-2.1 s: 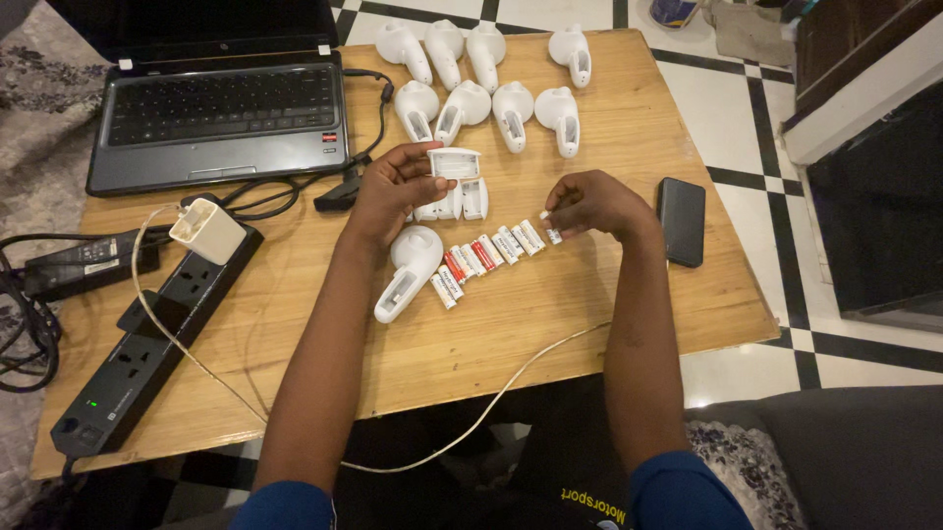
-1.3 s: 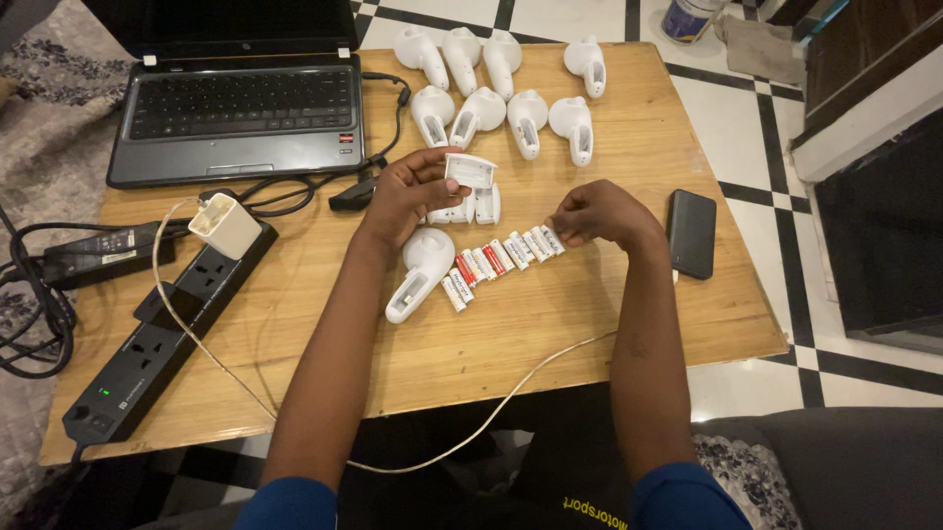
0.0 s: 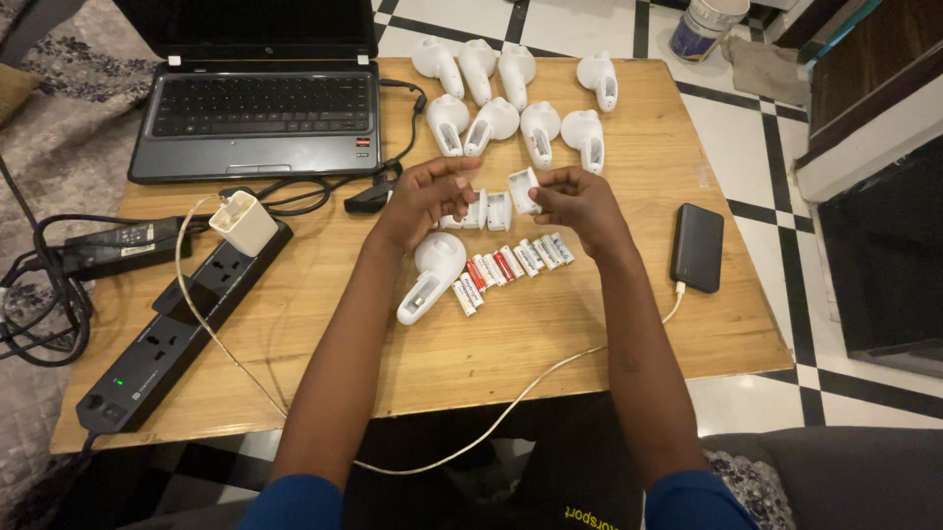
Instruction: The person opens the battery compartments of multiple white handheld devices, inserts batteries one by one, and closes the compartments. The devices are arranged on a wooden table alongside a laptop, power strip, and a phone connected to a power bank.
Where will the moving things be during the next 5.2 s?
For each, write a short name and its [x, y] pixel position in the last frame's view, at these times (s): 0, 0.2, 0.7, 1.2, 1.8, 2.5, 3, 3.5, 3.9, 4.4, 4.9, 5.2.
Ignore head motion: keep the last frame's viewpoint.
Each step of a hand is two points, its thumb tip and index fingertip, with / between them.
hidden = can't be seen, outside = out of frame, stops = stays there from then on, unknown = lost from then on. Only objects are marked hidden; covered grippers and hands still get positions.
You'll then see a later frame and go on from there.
white handheld device: [435, 274] [435, 274] [435, 274] [435, 274] [423, 281] [429, 270] [429, 270] [429, 271] [427, 272] [433, 269] [507, 212] [524, 199]
left hand: [459, 184]/[475, 165] [447, 172]/[466, 158] [439, 164]/[462, 154] [431, 158]/[451, 145] [425, 153]/[447, 142] [417, 151]/[439, 140] [410, 146]/[430, 137] [410, 150]/[430, 143] [406, 151]/[427, 144] [393, 148]/[417, 142] [400, 143]/[425, 138] [406, 143]/[431, 137]
right hand: [538, 193]/[539, 184] [535, 202]/[547, 190] [531, 206]/[544, 199] [504, 203]/[511, 196] [436, 311]/[409, 285] [435, 276]/[449, 232] [424, 271]/[455, 250] [423, 268]/[463, 266] [417, 274]/[459, 271] [433, 279]/[463, 268] [517, 208]/[511, 214] [540, 203]/[518, 202]

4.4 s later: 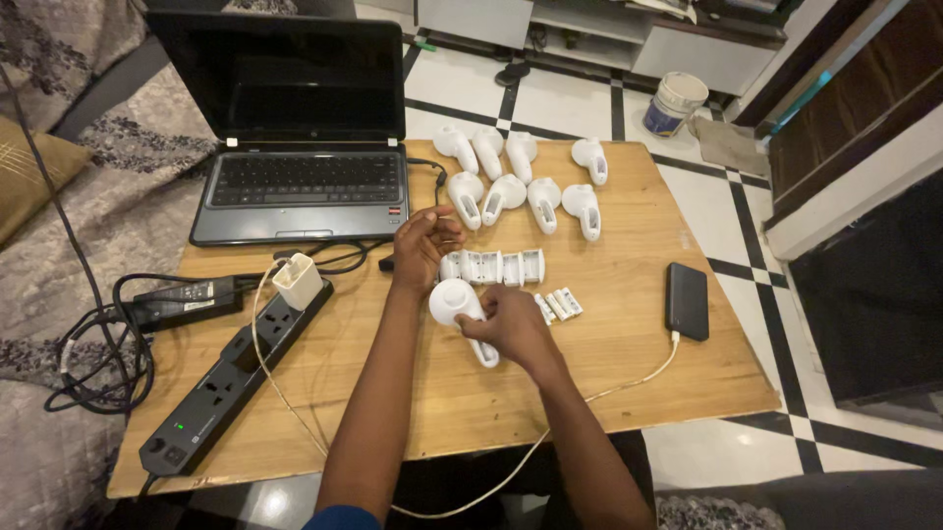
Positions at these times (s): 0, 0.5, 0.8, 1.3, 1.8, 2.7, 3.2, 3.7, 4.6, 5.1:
white handheld device: [461, 317] [525, 266] [539, 255] [548, 242] [581, 227] [585, 141] [567, 147] [558, 155] stops
left hand: [429, 213]/[448, 207] [437, 209]/[456, 204] [443, 209]/[462, 204] [445, 208]/[467, 200] [454, 198]/[478, 186] [525, 113]/[539, 116] [523, 116]/[534, 119] [507, 123]/[517, 121] [471, 140]/[490, 135] [463, 176]/[481, 160]
right hand: [462, 325]/[487, 316] [535, 263]/[529, 267] [555, 257]/[534, 257] [563, 256]/[547, 247] [584, 257]/[574, 235] [595, 150]/[588, 152] [562, 145]/[567, 147] [559, 164]/[565, 166] [569, 172]/[576, 157] [541, 220]/[560, 204]

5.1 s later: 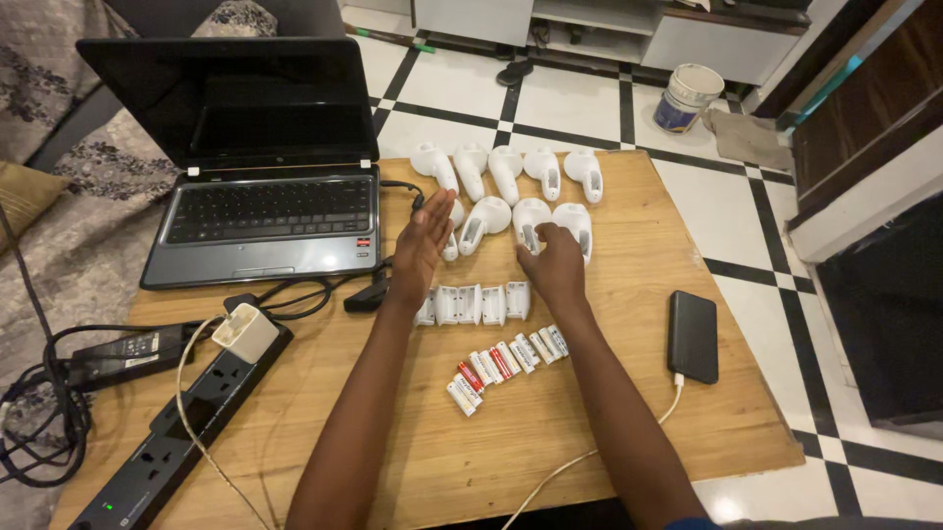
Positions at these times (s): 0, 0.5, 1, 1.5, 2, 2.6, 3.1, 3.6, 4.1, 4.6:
white handheld device: [433, 163] [433, 163] [433, 163] [433, 163] [433, 163] [433, 163] [433, 163] [428, 160] [422, 164] [412, 144]
left hand: [418, 215]/[443, 192] [404, 211]/[435, 186] [395, 205]/[428, 180] [384, 202]/[420, 177] [376, 202]/[412, 176] [377, 202]/[411, 177] [341, 188]/[378, 165] [317, 176]/[359, 154] [315, 176]/[357, 153] [321, 169]/[361, 147]
right hand: [518, 249]/[538, 231] [495, 253]/[502, 227] [471, 267]/[467, 244] [465, 265]/[464, 239] [446, 265]/[444, 251] [473, 236]/[483, 222] [450, 185]/[462, 172] [434, 182]/[446, 176] [429, 176]/[444, 171] [424, 170]/[444, 152]

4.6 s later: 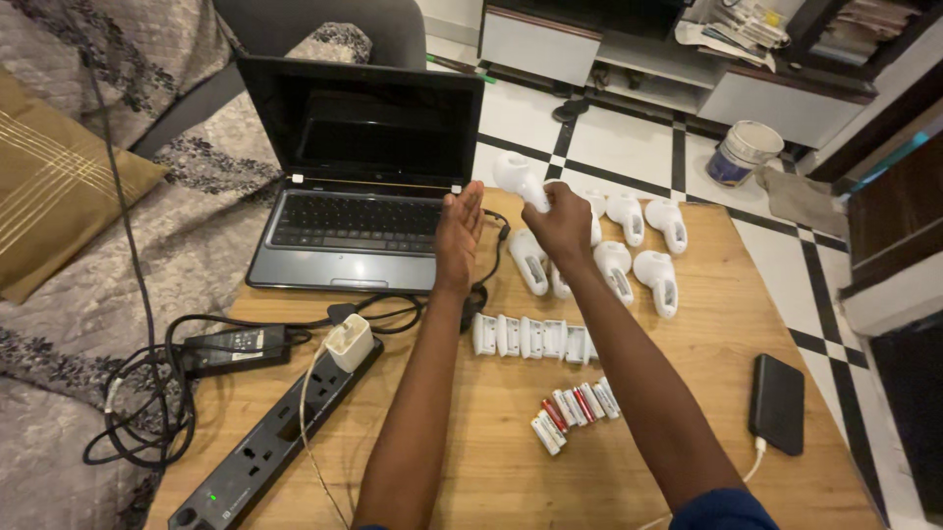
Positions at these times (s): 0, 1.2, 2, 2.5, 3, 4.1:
white handheld device: [519, 180] [552, 292] [560, 297] [568, 301] [569, 303] [556, 291]
left hand: [445, 195]/[476, 178] [533, 279]/[533, 262] [542, 289]/[539, 263] [551, 294]/[547, 262] [555, 299]/[552, 266] [542, 283]/[532, 257]
right hand: [527, 206]/[547, 191] [585, 323]/[558, 302] [580, 330]/[560, 309] [591, 321]/[564, 310] [586, 322]/[561, 314] [563, 329]/[581, 307]

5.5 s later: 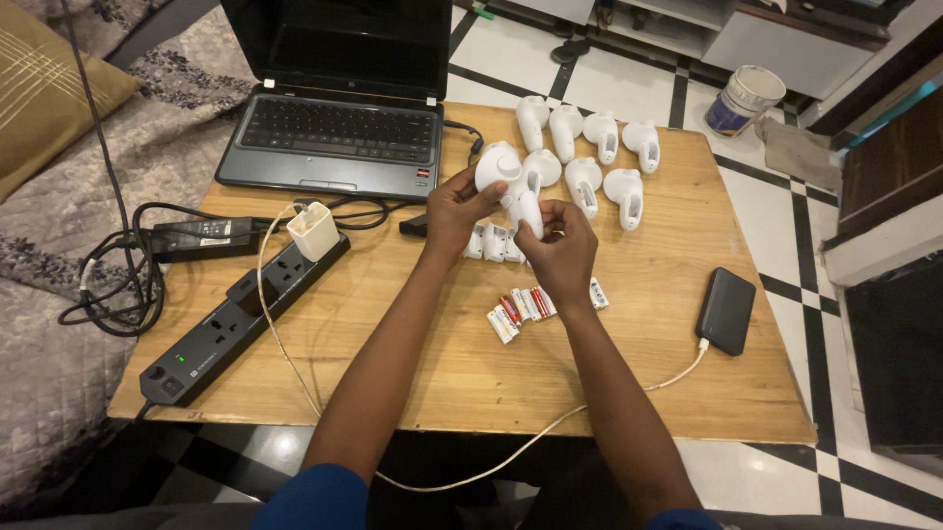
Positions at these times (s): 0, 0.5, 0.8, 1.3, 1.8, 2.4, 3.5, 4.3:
white handheld device: [508, 183] [501, 183] [486, 180] [450, 164] [445, 163] [458, 170] [483, 185] [510, 141]
white battery holder with batteries: hidden [543, 213] [530, 208] [504, 222] [482, 247] [472, 272] stops
left hand: [502, 186]/[497, 162] [497, 183]/[489, 157] [480, 175]/[476, 159] [438, 157]/[437, 151] [434, 158]/[430, 151] [446, 161]/[447, 154] [471, 174]/[473, 163] [411, 129]/[446, 113]
right hand: [521, 223]/[539, 209] [533, 221]/[550, 213] [539, 214]/[539, 204] [519, 231]/[513, 218] [493, 255]/[491, 244] [479, 277]/[483, 263] [512, 228]/[504, 213] [533, 178]/[528, 173]

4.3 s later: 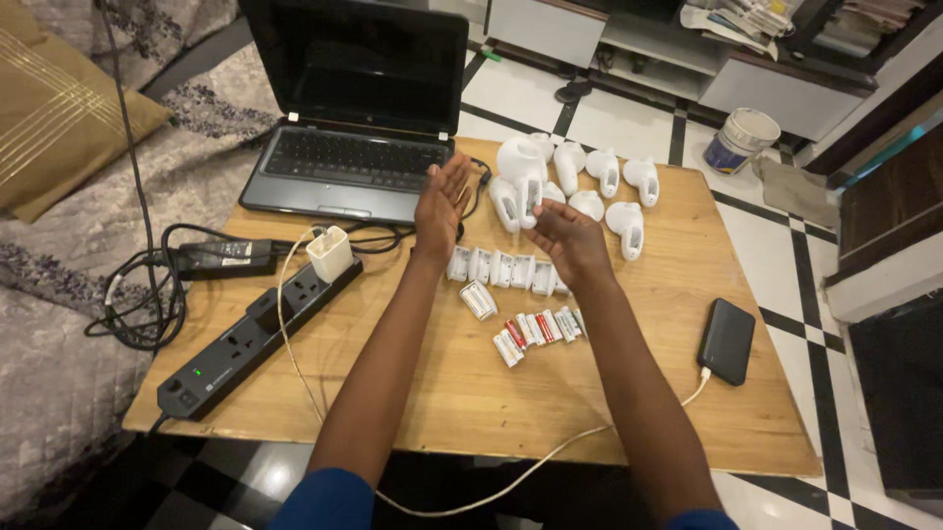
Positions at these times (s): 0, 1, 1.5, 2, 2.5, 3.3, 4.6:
white handheld device: [523, 175] [510, 144] [509, 149] stops
white battery holder with batteries: [477, 300] [477, 300] [477, 300] [477, 300] [477, 300] [477, 300] [519, 260]
left hand: [430, 162]/[463, 148] [452, 115]/[480, 110] [452, 119]/[478, 117] [445, 120]/[474, 119] [441, 133]/[472, 128] [422, 235]/[450, 212] [482, 247]/[493, 231]
right hand: [545, 210]/[540, 205] [523, 157]/[534, 157] [527, 158]/[530, 159] [518, 171]/[533, 159] [532, 164]/[534, 165] [510, 264]/[506, 260] [514, 276]/[526, 246]

